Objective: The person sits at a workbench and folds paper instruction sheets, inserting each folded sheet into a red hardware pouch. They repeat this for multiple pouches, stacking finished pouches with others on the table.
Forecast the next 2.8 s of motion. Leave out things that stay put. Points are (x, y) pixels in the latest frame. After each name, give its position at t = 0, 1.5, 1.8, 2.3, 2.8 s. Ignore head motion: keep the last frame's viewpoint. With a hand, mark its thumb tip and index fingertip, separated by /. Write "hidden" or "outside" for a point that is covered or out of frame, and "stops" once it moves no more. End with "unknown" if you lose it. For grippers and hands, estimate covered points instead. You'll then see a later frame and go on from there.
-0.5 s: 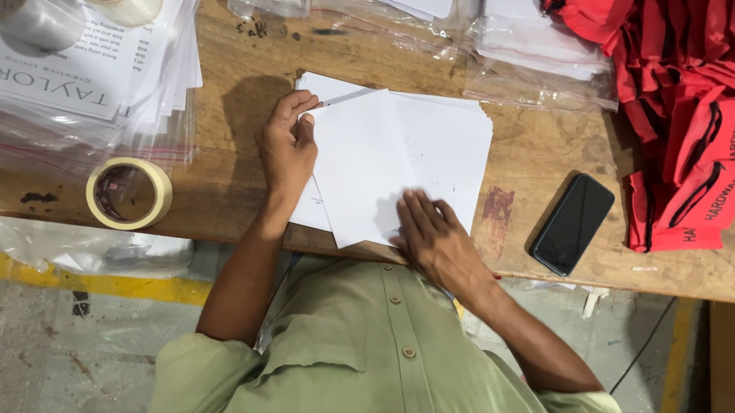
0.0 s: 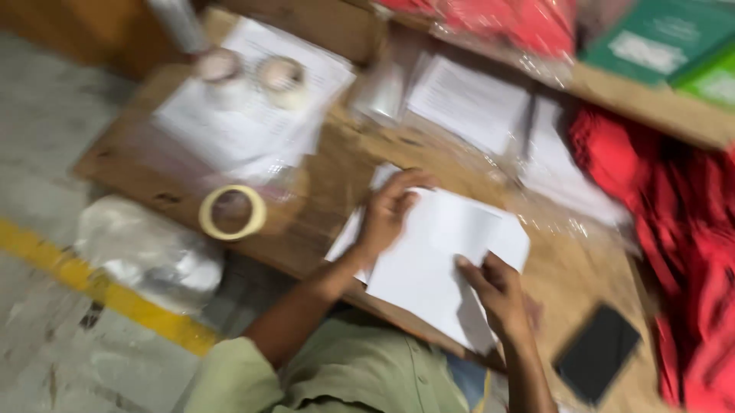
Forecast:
white paper instruction sheet: (442, 258) (457, 203) stops
left hand: (418, 200)/(416, 172) (424, 250)/(429, 243) (423, 250)/(427, 244) (424, 251)/(425, 247) (424, 250)/(438, 235)
right hand: (464, 261)/(467, 248) (467, 242)/(454, 213) (467, 242)/(449, 215) (462, 244)/(446, 216) (460, 242)/(443, 213)

